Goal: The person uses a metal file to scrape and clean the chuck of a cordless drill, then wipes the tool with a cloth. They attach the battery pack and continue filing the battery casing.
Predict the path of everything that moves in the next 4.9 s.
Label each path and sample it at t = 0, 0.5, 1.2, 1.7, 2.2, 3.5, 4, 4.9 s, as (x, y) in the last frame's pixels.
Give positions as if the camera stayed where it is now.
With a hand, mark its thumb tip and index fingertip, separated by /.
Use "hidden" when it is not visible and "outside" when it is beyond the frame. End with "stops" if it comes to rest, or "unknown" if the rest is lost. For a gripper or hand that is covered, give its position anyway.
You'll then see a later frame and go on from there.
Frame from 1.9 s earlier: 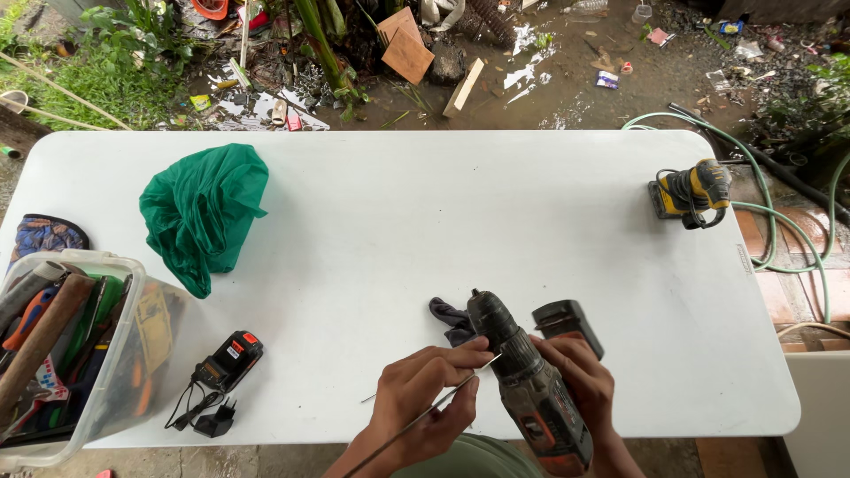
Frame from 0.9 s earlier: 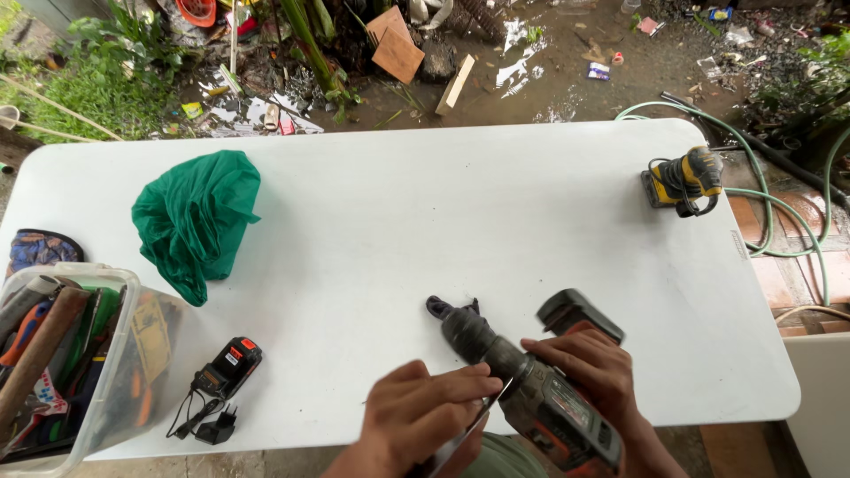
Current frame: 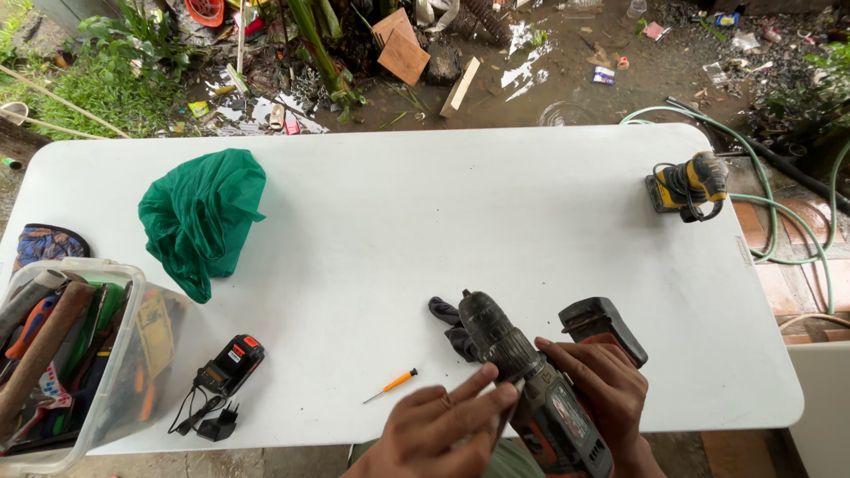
flat metal file blade: (502, 425) (510, 423) (507, 419) (506, 428) (499, 427) (494, 418) (474, 426) (489, 413)
left hand: (499, 412)/(475, 436) (501, 417)/(480, 437) (497, 410)/(484, 427) (499, 427)/(483, 436) (493, 422)/(474, 435) (491, 414)/(472, 432) (473, 421)/(452, 432) (485, 421)/(467, 436)
right hand: (534, 374)/(543, 337) (535, 378)/(546, 339) (536, 380)/(545, 339) (538, 380)/(546, 343) (535, 385)/(545, 350) (536, 383)/(544, 353) (536, 387)/(548, 353) (521, 404)/(539, 357)

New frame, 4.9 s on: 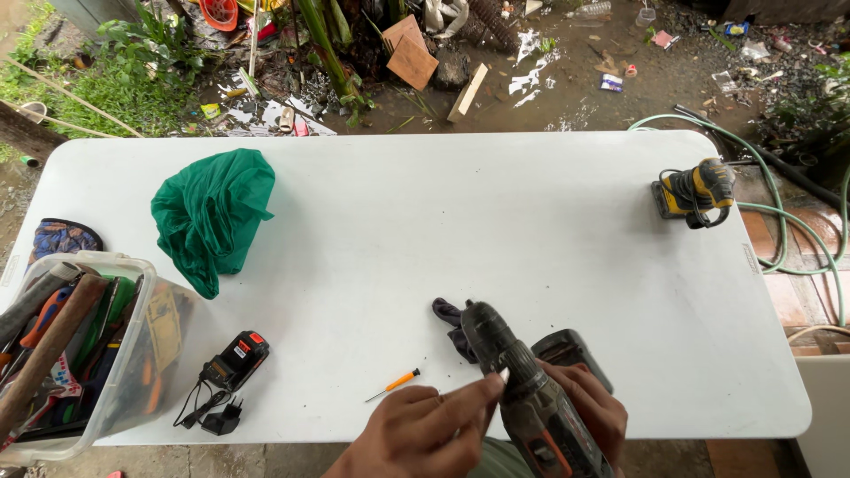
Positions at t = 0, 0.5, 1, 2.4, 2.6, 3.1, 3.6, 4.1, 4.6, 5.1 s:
black and orange cordless drill: (542, 409) (547, 408) (548, 409) (553, 404) (552, 408) (551, 412) (547, 413) (546, 398) (543, 389) (544, 391)
flat metal file blade: (489, 409) (502, 427) (502, 431) (509, 434) (508, 435) (511, 444) (494, 440) (472, 453) (488, 448) (499, 444)
left hand: (484, 417)/(467, 431) (492, 430)/(467, 451) (499, 426)/(470, 449) (508, 425)/(485, 441) (505, 425)/(487, 438) (501, 432)/(482, 451) (498, 425)/(470, 440) (479, 442)/(468, 449) (491, 438)/(477, 447) (502, 427)/(483, 449)
right hand: (523, 404)/(540, 357) (521, 404)/(538, 357) (525, 402)/(542, 356) (527, 402)/(543, 359) (526, 401)/(545, 357) (534, 398)/(551, 354) (544, 391)/(557, 357) (568, 372)/(565, 345) (574, 372)/(572, 341) (563, 368)/(558, 336)

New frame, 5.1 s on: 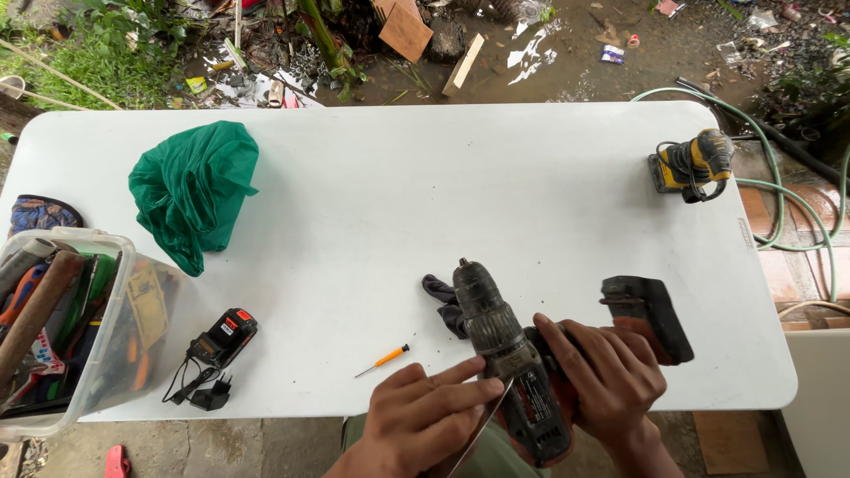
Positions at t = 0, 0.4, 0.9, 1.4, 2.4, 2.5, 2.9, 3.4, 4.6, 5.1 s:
black and orange cordless drill: (529, 372) (525, 363) (536, 369) (532, 368) (532, 366) (532, 365) (535, 364) (530, 346) (527, 354) (511, 360)
flat metal file blade: (481, 425) (488, 430) (468, 432) (485, 442) (521, 451) (491, 447) (522, 447) (533, 456) (541, 467) (540, 454)
left hand: (485, 408)/(465, 429) (492, 412)/(467, 437) (473, 418)/(463, 427) (500, 413)/(474, 445) (517, 426)/(488, 460) (501, 415)/(471, 450) (522, 428)/(493, 456) (522, 430)/(505, 459) (526, 458)/(512, 472) (531, 443)/(505, 462)
right hand: (549, 349)/(544, 317) (538, 342)/(534, 308) (513, 370)/(532, 318) (513, 379)/(520, 345) (519, 375)/(521, 340) (519, 376)/(522, 344) (525, 371)/(526, 350) (537, 362)/(536, 337) (520, 365)/(531, 349) (492, 392)/(491, 374)

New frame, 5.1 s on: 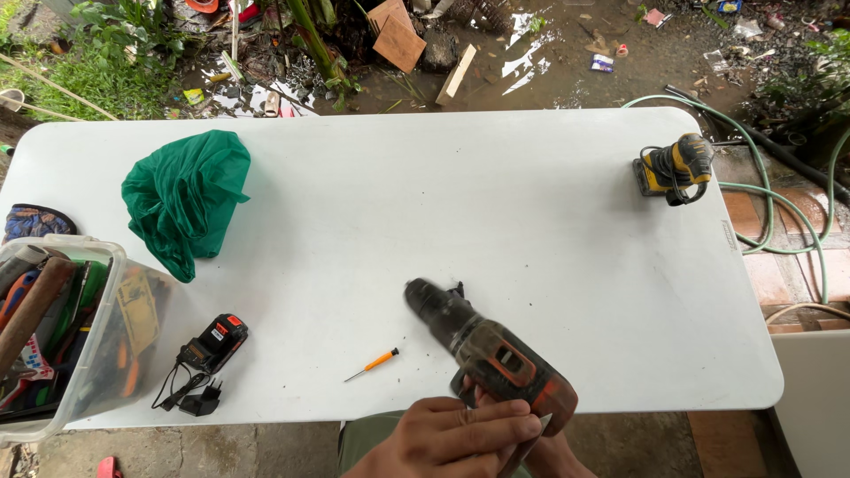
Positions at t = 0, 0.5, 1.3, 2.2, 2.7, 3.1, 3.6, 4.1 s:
black and orange cordless drill: (499, 360) (493, 359) (437, 350) (377, 382) (347, 384) (349, 378) (348, 384) (345, 387)
flat metal file blade: (523, 449) (415, 416) (301, 447) (255, 473) (197, 457) (136, 425) (157, 424) (170, 448)
left hand: (514, 438)/(489, 457) (423, 406)/(398, 436) (338, 426)/(315, 430) (272, 468)/(250, 466) (232, 445)/(203, 444) (187, 392)/(143, 406) (208, 388)/(166, 400) (208, 436)/(176, 434)
right hand: (481, 391)/(480, 373) (484, 433)/(450, 381) (412, 420)/(404, 356) (333, 464)/(350, 376) (295, 458)/(320, 374) (306, 456)/(317, 388) (306, 468)/(311, 395) (305, 469)/(304, 401)

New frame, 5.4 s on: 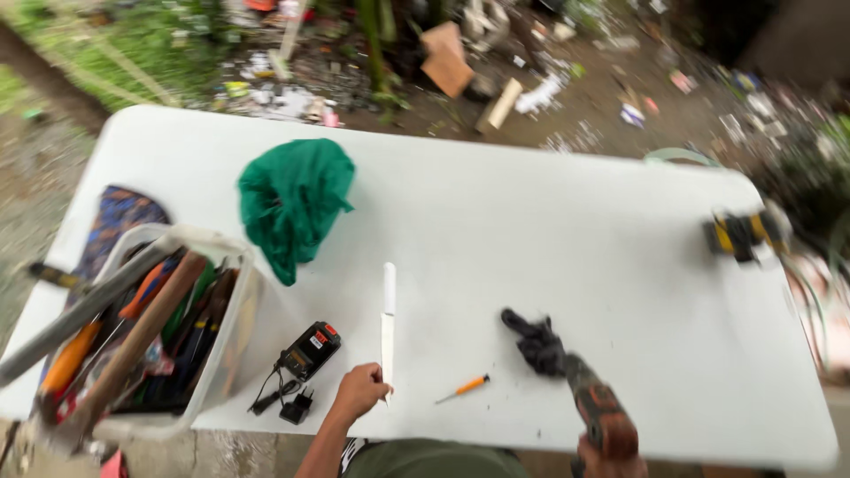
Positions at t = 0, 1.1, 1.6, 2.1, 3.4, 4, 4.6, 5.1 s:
black and orange cordless drill: (600, 414) outside (432, 417) (534, 382) (763, 420) (772, 473) (803, 467) (819, 472)
flat metal file blade: (388, 332) outside hidden hidden hidden hidden hidden hidden
dark gray cloth: (537, 344) (537, 344) (537, 344) (537, 344) (666, 422) (434, 339) outside (414, 324)
small orange screwdriver: (465, 388) (465, 388) (465, 388) (465, 388) (465, 388) (456, 333) (368, 325) (368, 325)
left hand: (391, 385)/(385, 385) outside outside outside (632, 431)/(617, 404) (429, 346)/(426, 329) (619, 434)/(601, 393) (456, 313)/(436, 294)
right hand: (582, 424)/(587, 417) outside (439, 450)/(443, 423) (536, 417)/(553, 374) (741, 427)/(727, 408) outside/(745, 447) (807, 465)/(770, 439) (847, 454)/(814, 428)

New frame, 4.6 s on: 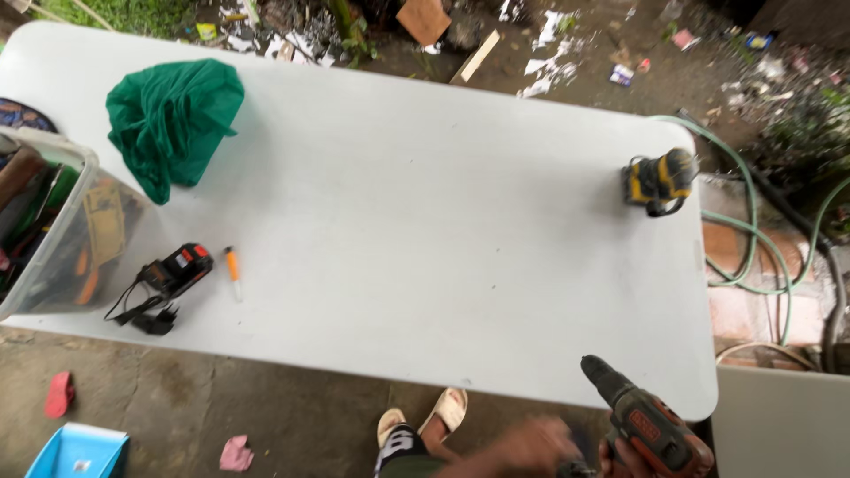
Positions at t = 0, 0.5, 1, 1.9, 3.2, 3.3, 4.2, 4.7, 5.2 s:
black and orange cordless drill: (645, 425) (664, 431) (655, 414) (575, 353) (454, 331) (424, 341) (471, 274) (446, 271) (431, 258)
dark gray cloth: (574, 451) (270, 269) (552, 420) (525, 308) (368, 263) (335, 200) (386, 302) (351, 282) (354, 280)
left hand: (494, 388)/(484, 349) (335, 264)/(313, 245) (512, 354)/(511, 339) (512, 322)/(511, 321) (381, 220)/(380, 256) (336, 170)/(339, 208) (372, 234)/(383, 265) (345, 286)/(325, 272) (298, 352)/(283, 345)
right hand: (646, 422)/(625, 398) (690, 414)/(675, 389) (653, 403)/(646, 380) (552, 379)/(550, 369) (441, 354)/(441, 337) (432, 350)/(436, 329) (435, 296)/(430, 261) (418, 290)/(427, 268) (450, 274)/(443, 236)

